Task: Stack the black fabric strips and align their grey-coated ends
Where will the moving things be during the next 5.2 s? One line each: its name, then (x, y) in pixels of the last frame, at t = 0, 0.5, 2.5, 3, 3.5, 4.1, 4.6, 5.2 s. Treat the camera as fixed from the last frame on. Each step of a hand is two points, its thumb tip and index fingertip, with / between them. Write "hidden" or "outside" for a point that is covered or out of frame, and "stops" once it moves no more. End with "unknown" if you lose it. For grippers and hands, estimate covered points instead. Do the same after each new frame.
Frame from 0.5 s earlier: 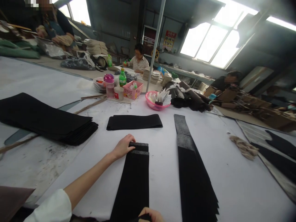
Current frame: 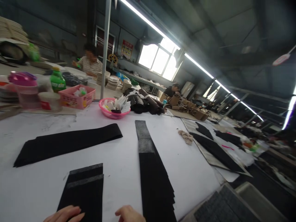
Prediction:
black fabric strip with grey-coated end: outside outside (84, 218) stops
black fabric strip with grey-coated end: (155, 182) (155, 182) (156, 186) (148, 194) (141, 208) (104, 205) outside outside

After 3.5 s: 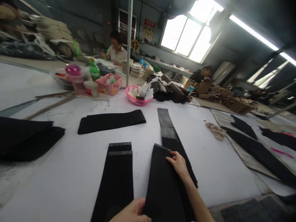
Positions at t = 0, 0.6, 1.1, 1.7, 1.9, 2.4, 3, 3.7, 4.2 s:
black fabric strip with grey-coated end: (163, 188) (135, 178) (119, 195) (115, 194) (115, 193) (115, 190) (116, 189) stops
right hand: (167, 156)/(169, 154) (142, 162)/(143, 156) (130, 163)/(133, 156) (128, 165)/(131, 167) (128, 163)/(131, 166) (129, 158)/(132, 165) stops

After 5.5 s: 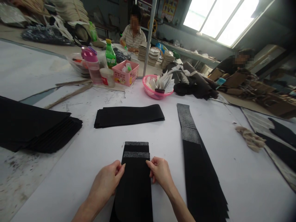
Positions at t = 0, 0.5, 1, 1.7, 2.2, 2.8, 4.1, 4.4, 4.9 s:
left hand: (124, 164)/(119, 175) (124, 163)/(119, 174) (125, 163)/(120, 175) (124, 165)/(127, 159) (127, 166)/(138, 157) (126, 165)/(135, 158) (129, 158)/(132, 155) (127, 159)/(132, 154) (128, 160)/(133, 155)
right hand: (148, 160)/(150, 169) (148, 160)/(150, 169) (148, 160)/(150, 169) (148, 160)/(151, 167) (146, 163)/(142, 157) (144, 157)/(143, 154) (138, 156)/(134, 155) stops

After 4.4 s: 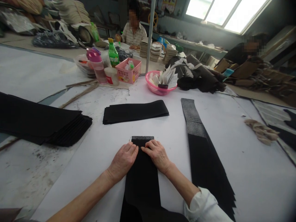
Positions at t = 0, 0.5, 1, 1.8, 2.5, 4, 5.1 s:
left hand: (134, 152)/(138, 147) (135, 153)/(140, 148) (134, 153)/(139, 148) (138, 153)/(146, 148) (141, 153)/(150, 148) (146, 154)/(154, 148) (136, 154)/(142, 148)
right hand: (145, 150)/(141, 149) (144, 151)/(140, 149) (144, 151)/(141, 149) (150, 150)/(148, 149) (155, 150)/(152, 149) (160, 153)/(155, 148) (157, 153)/(151, 147)

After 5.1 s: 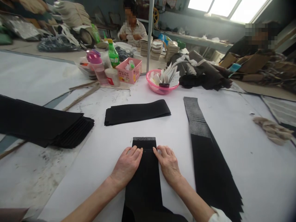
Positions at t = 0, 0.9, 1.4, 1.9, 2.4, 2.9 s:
black fabric strip with grey-coated end: (143, 186) (143, 189) (144, 187) (143, 184) (143, 189) (141, 196)
left hand: (137, 156)/(143, 150) (126, 154)/(132, 149) (134, 157)/(142, 149) (130, 157)/(137, 149) (131, 157)/(136, 152) (141, 160)/(141, 162)
right hand: (158, 155)/(152, 148) (161, 154)/(152, 150) (153, 154)/(149, 149) (156, 155)/(151, 150) (147, 152)/(150, 151) (148, 159)/(151, 161)

